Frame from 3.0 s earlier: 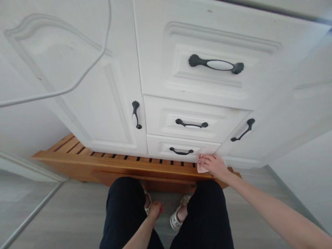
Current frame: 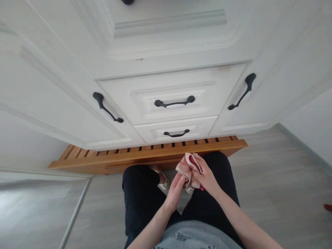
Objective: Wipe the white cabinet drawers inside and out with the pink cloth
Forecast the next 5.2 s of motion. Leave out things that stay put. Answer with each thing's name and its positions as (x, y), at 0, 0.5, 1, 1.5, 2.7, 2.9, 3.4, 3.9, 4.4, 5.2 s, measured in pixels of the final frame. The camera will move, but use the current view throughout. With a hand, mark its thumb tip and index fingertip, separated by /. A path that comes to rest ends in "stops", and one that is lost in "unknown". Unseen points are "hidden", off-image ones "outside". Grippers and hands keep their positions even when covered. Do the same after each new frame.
pink patterned cloth: (189, 169) (187, 181) (191, 182) (184, 179) (188, 194) (182, 182) (184, 178) (181, 171) (191, 173) (196, 179)
right hand: (192, 171)/(188, 158) (196, 172)/(192, 164) (192, 172)/(185, 166) (199, 157)/(182, 167) (194, 181)/(196, 181) (198, 166)/(188, 168) (199, 177)/(193, 169) (196, 163)/(181, 170) (190, 169)/(184, 170) (196, 173)/(191, 175)

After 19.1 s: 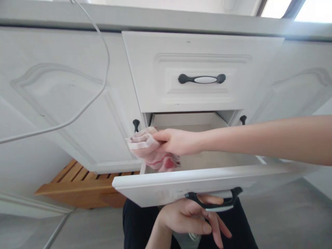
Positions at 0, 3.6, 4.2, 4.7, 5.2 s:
pink patterned cloth: (152, 150) (199, 117) (205, 150) (154, 134) (192, 139)
white drawer with black handle: (210, 188) (191, 128) stops
left hand: (208, 230)/(222, 202) (200, 188)/(202, 185) unknown
right hand: (162, 156)/(147, 156) (202, 125)/(196, 124) (209, 145)/(202, 147) (150, 146)/(145, 145) (189, 144)/(189, 147)

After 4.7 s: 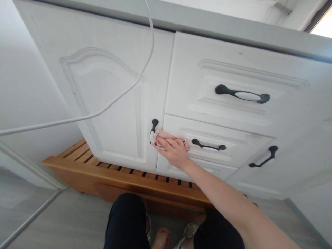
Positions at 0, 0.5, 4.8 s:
pink patterned cloth: (167, 138) (206, 155) outside
white drawer with black handle: (200, 171) (200, 171) (216, 204)
left hand: (174, 230)/(170, 234) (172, 233)/(168, 235) (192, 235)/(201, 216)
right hand: (160, 149)/(156, 147) (201, 159)/(200, 162) (285, 245)/(261, 230)

